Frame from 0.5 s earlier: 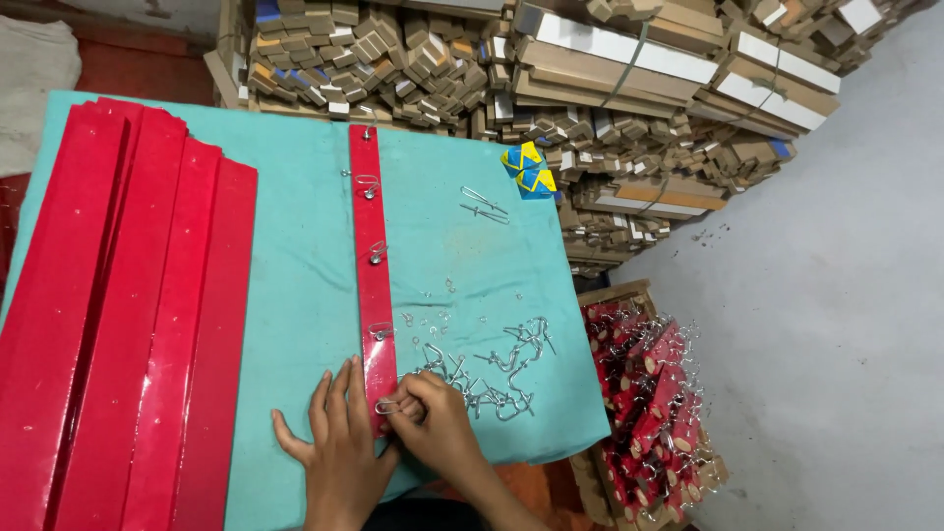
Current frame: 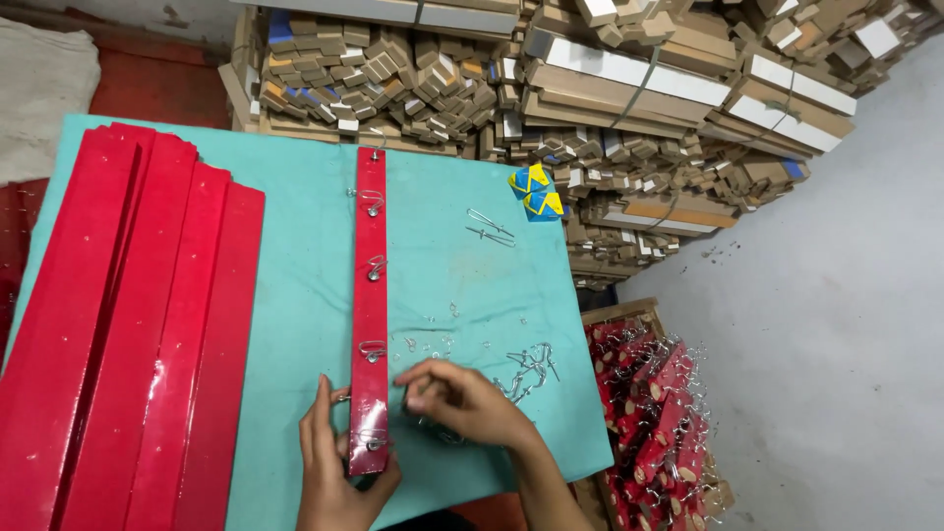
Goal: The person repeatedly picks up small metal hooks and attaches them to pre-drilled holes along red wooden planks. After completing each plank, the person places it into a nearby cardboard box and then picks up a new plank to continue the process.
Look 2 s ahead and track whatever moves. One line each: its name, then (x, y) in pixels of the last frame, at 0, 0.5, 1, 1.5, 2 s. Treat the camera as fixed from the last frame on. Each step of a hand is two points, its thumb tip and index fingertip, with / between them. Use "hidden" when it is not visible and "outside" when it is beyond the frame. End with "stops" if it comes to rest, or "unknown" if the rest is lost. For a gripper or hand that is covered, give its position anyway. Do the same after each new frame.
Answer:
red wooden plank with metal hooks: (370, 299) (343, 313) (443, 328) (624, 431) (691, 424)
left hand: (394, 459)/(320, 380) (334, 456)/(317, 414) (371, 501)/(355, 423) (562, 529)/(563, 453) (682, 475)/(676, 442)
right hand: (413, 398)/(398, 385) (347, 288)/(353, 274) (460, 327)/(474, 297) (649, 426)/(687, 415) (710, 415)/(728, 415)

